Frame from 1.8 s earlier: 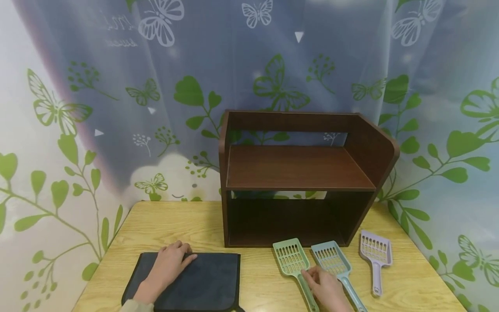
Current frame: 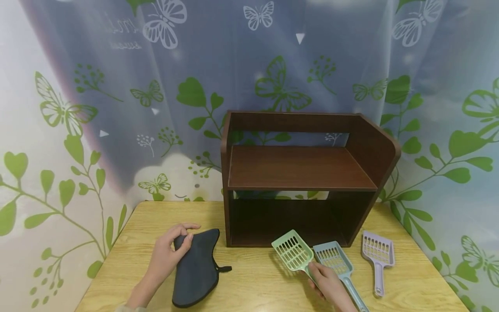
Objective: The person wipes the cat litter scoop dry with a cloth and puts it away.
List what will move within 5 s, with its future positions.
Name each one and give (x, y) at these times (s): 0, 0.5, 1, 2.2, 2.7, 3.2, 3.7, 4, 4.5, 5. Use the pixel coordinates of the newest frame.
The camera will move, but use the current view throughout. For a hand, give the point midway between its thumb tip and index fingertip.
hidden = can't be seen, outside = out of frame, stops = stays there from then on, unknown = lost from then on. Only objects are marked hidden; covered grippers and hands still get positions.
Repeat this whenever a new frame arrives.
dark blue cloth: (196, 268) (199, 263) (209, 258) (212, 251) (227, 251) (234, 261) (237, 263) (237, 264) (225, 258) (216, 261)
green litter scoop: (297, 257) (295, 257) (294, 255) (278, 255) (270, 261) (269, 261) (270, 263) (269, 263) (266, 261) (269, 257)
left hand: (194, 234) (199, 230) (207, 231) (241, 227) (262, 234) (267, 243) (272, 247) (271, 243) (253, 228) (248, 235)
right hand: (303, 262) (301, 262) (299, 261) (287, 259) (276, 262) (276, 263) (273, 262) (274, 264) (275, 265) (280, 262)

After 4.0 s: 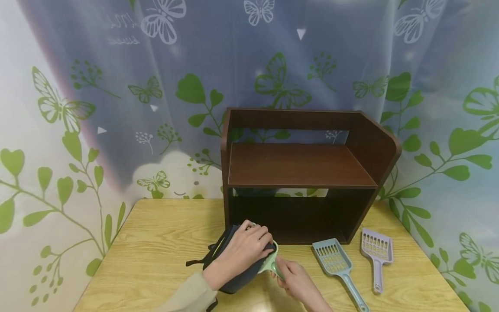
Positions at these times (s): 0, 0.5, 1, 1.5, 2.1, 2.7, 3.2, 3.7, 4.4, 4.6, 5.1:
dark blue cloth: (237, 262) (225, 256) (217, 259) (225, 259) (238, 261) (229, 260) (219, 259) (228, 269) (223, 264) stops
green litter scoop: (269, 261) (266, 258) (269, 255) (266, 260) (271, 255) (268, 251) (274, 250) (272, 246) (261, 261) (261, 263) (256, 276)
left hand: (270, 240) (253, 225) (247, 233) (258, 233) (271, 242) (261, 252) (249, 237) (247, 227) (251, 222) (252, 226) (268, 246)
right hand: (274, 261) (275, 262) (279, 259) (275, 262) (274, 255) (277, 254) (285, 255) (285, 253) (276, 266) (277, 265) (274, 269)

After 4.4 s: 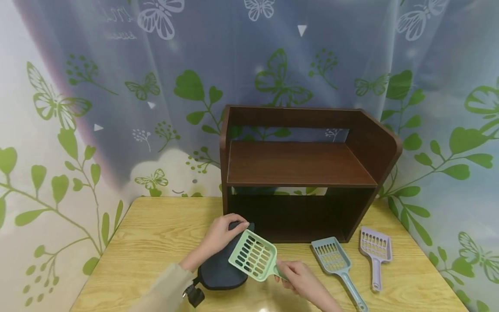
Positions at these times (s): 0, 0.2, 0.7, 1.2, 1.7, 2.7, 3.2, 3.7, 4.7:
dark blue cloth: (221, 263) (218, 261) (219, 263) (217, 264) (215, 265) (232, 268) (233, 268) (240, 266) (266, 275)
green litter scoop: (260, 260) (260, 262) (255, 275) (255, 274) (264, 268) (267, 253) (268, 249) (274, 242) (278, 227)
left hand: (250, 221) (251, 225) (267, 245) (262, 241) (248, 235) (249, 220) (248, 222) (247, 220) (260, 231)
right hand: (275, 265) (277, 264) (273, 269) (272, 266) (284, 265) (281, 257) (283, 253) (286, 251) (285, 241)

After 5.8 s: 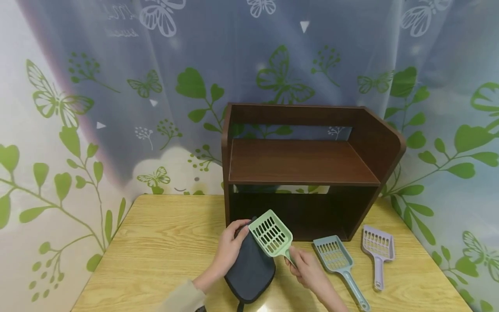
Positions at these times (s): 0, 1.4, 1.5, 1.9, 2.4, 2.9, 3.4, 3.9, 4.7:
dark blue cloth: (250, 267) (231, 272) (229, 270) (224, 267) (223, 265) stops
green litter scoop: (275, 239) (279, 242) (280, 241) (282, 238) (282, 222) (283, 177) (273, 156) (264, 150) (257, 151)
left hand: (251, 220) (248, 226) (248, 228) (250, 233) (247, 233) (248, 234) (247, 234) (246, 232) (250, 234)
right hand: (286, 250) (292, 251) (293, 251) (296, 249) (297, 233) (289, 193) (274, 166) (264, 158) (266, 160)

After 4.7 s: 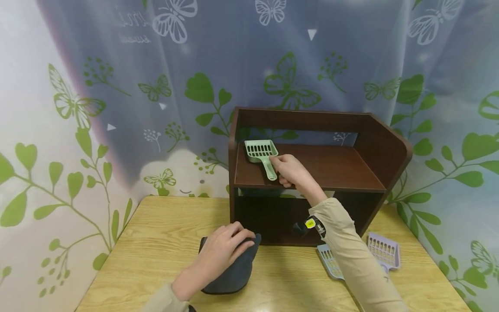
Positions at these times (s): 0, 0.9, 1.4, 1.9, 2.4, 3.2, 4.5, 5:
dark blue cloth: (231, 265) (230, 264) (230, 265) (229, 265) (230, 265) (229, 264) (230, 260) (230, 247)
blue litter scoop: (332, 264) (332, 264) (332, 264) (332, 264) (332, 264) hidden (322, 253) (300, 253)
left hand: (255, 237) (254, 237) (253, 236) (252, 237) (252, 236) (252, 235) (256, 233) (259, 222)
right hand: (272, 164) (290, 172) (311, 200) (330, 232) (351, 251) unknown

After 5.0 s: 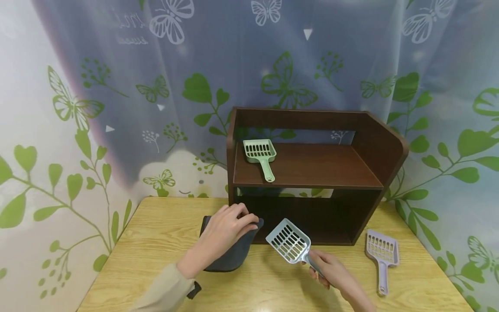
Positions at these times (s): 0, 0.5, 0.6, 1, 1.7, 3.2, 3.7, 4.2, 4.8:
dark blue cloth: (229, 246) (240, 248) (244, 253) (245, 257) (243, 255) (240, 244) (234, 249) (224, 253) (243, 256)
blue litter scoop: (294, 246) (278, 254) (277, 255) (279, 256) (276, 256) (276, 251) (277, 250) (283, 244) (278, 253)
left hand: (258, 221) (275, 226) (279, 232) (278, 241) (276, 242) (276, 238) (262, 223) (256, 232) (276, 237)
right hand: (303, 252) (286, 256) (285, 257) (285, 256) (281, 257) (282, 255) (285, 254) (292, 249) (283, 254)

